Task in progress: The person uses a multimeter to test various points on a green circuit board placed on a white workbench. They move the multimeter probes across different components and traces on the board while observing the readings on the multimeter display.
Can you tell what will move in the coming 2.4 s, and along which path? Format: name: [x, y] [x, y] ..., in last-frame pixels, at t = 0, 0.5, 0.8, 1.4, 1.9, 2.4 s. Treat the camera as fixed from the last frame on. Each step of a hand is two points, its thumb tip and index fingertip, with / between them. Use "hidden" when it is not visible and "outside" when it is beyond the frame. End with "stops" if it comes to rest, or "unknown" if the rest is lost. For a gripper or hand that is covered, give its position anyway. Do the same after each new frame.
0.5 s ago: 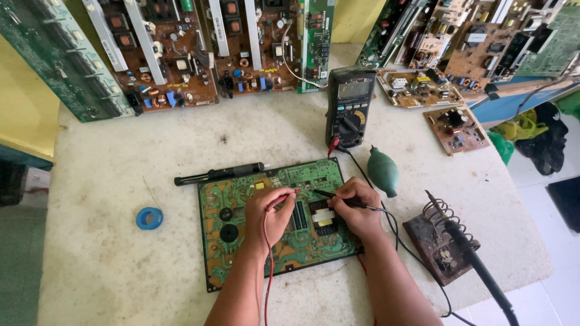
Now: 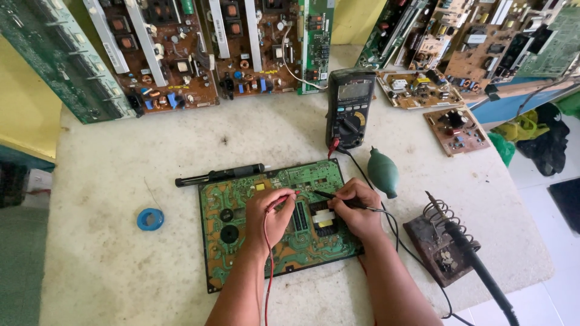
red multimeter probe: [283, 199] [283, 199] [275, 196] [169, 267] [171, 275] [176, 268]
black multimeter probe: [339, 198] [339, 198] [351, 203] [358, 187] [390, 234] [385, 228]
left hand: [293, 197]/[295, 193] [293, 197]/[295, 193] [285, 196]/[286, 191] [175, 266]/[175, 260] [181, 273]/[183, 268] [189, 264]/[194, 264]
right hand: [331, 199]/[340, 201] [332, 199]/[341, 201] [355, 201]/[358, 203] [360, 185]/[356, 183] [387, 230]/[388, 238] [376, 224]/[380, 231]

